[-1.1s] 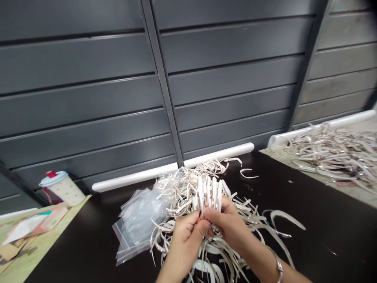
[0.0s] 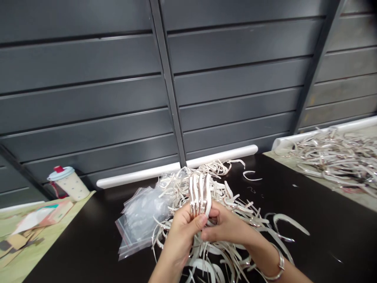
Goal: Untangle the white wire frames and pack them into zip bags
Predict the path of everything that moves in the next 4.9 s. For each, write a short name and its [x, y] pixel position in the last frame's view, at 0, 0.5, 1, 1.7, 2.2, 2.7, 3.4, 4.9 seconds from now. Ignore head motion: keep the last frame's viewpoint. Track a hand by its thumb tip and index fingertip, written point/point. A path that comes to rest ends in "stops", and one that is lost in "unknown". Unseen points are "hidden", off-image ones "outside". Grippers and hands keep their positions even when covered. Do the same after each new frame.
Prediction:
bundle of white wire frames: [200, 195] [210, 201] [236, 188] [238, 180] [221, 184] [217, 192] [207, 200] [222, 225]
clear zip bag: hidden hidden [147, 212] [167, 194] [179, 210] [182, 212] [192, 245] [197, 219]
left hand: [211, 215]/[213, 214] [207, 218]/[207, 203] [155, 211]/[152, 209] [153, 183]/[161, 182] [157, 188]/[159, 193] [169, 197]/[169, 204] [195, 209]/[191, 225] [196, 223]/[205, 208]
right hand: [201, 235]/[194, 220] [203, 232]/[200, 235] [220, 198]/[216, 217] [221, 180]/[216, 177] [211, 192]/[214, 202] [197, 205]/[202, 210] [192, 227]/[200, 227] [198, 232]/[187, 229]

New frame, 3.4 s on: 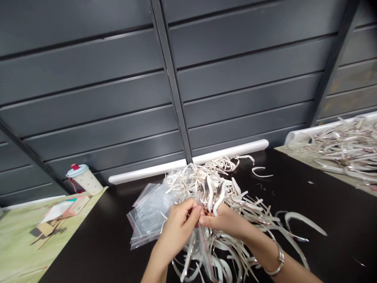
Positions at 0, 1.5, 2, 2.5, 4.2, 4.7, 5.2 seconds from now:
bundle of white wire frames: [213, 197] [234, 223] [235, 222] [235, 222] [205, 202] [211, 209] [220, 215]
clear zip bag: [197, 240] [205, 215] [225, 222] [245, 228] [197, 197] [206, 205] [214, 211]
left hand: [200, 206]/[197, 221] [201, 219]/[211, 205] unknown
right hand: [198, 222]/[205, 223] [204, 228]/[193, 224] unknown

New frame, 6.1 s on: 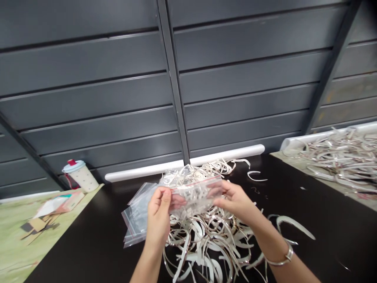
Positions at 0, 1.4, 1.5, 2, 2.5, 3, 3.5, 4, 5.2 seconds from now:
bundle of white wire frames: [193, 200] [93, 220] stops
clear zip bag: [193, 197] [91, 221] [91, 217] stops
stack of clear zip bags: [140, 214] [140, 214] [140, 214] [154, 205] [171, 196] [167, 197] [164, 198] stops
left hand: [171, 189]/[171, 197] [92, 212]/[84, 210] [103, 211]/[94, 208] [168, 203]/[160, 195] [186, 197]/[178, 189] [173, 192]/[173, 185] [203, 201]/[210, 202] [199, 199]/[200, 187] [198, 251]/[204, 240]
right hand: [210, 199]/[207, 194] [235, 187]/[230, 187] [235, 188]/[230, 187] [220, 199]/[214, 200] [221, 197]/[215, 199] [220, 195]/[216, 199] [215, 196]/[213, 202] [229, 216]/[219, 205] [253, 236]/[245, 233]

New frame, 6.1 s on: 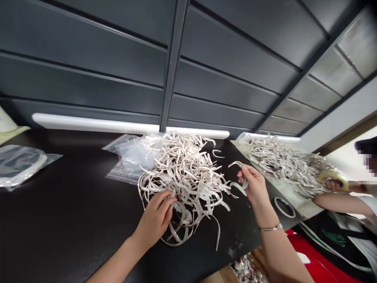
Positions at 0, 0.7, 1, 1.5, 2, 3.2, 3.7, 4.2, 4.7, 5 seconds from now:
curved white wire frame: [238, 186] [238, 186] [237, 184] [251, 185] [240, 189] [234, 182] stops
curved white wire frame: [239, 164] [247, 196] [246, 198] [245, 201] stops
left hand: [171, 206]/[178, 201] [171, 205]/[178, 200] [170, 204]/[177, 199] [171, 205]/[178, 200] [170, 204]/[177, 199] [170, 205]/[177, 201] [167, 203]/[175, 199] stops
right hand: [241, 168]/[237, 167] [250, 196]/[248, 194] [230, 192]/[231, 189] [251, 191]/[245, 192] [244, 191]/[245, 193] [229, 179]/[227, 177] [199, 147]/[200, 145] [194, 143]/[195, 142] [203, 142]/[202, 146] [202, 171]/[199, 165]

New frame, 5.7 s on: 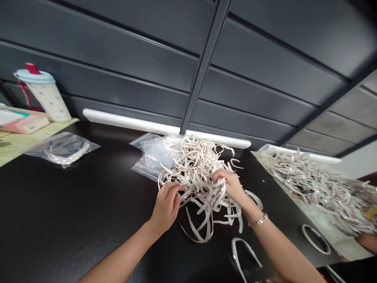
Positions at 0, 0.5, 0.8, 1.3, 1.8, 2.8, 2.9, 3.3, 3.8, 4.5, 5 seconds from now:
curved white wire frame: [237, 245] [237, 245] [237, 245] [210, 224] [183, 197] [176, 189] [176, 189] [174, 187] [191, 202] [175, 192] [177, 193]
left hand: [178, 195]/[184, 189] [176, 192]/[181, 187] [181, 197]/[188, 192] [207, 220]/[211, 230] [182, 191]/[181, 192] [175, 183]/[176, 186] [175, 183]/[176, 186] [172, 181]/[173, 184] [188, 196]/[191, 203] [175, 185]/[179, 189] [177, 186]/[180, 190]
right hand: [217, 180]/[214, 184] [228, 160]/[229, 154] [251, 240]/[249, 237] [223, 213]/[223, 218] [217, 218]/[207, 217] [210, 239]/[207, 241] [208, 239]/[206, 243] [229, 209]/[226, 214] [220, 215]/[219, 214] [212, 222]/[205, 216] [218, 211]/[212, 213]

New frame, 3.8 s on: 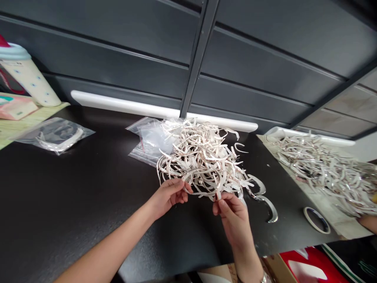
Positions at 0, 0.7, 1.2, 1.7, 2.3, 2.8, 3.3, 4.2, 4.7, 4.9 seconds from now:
curved white wire frame: [188, 189] [172, 179] [173, 180] [181, 183] [170, 178] [160, 176] [173, 180] [164, 176] [152, 178] [150, 177]
left hand: [186, 182]/[189, 189] [172, 171]/[176, 174] [174, 172]/[177, 175] [180, 177]/[182, 179] [172, 170]/[173, 175] [162, 167]/[162, 172] [174, 174]/[176, 178] [160, 162]/[159, 171] [144, 159]/[138, 169] [142, 159]/[137, 168]
right hand: [219, 200]/[218, 199] [211, 206]/[204, 200] [218, 195]/[211, 198] [232, 188]/[236, 188] [227, 187]/[230, 186] [221, 201]/[210, 198] [216, 208]/[214, 209] [192, 205]/[181, 202] [182, 191]/[179, 182] [193, 187]/[187, 184]

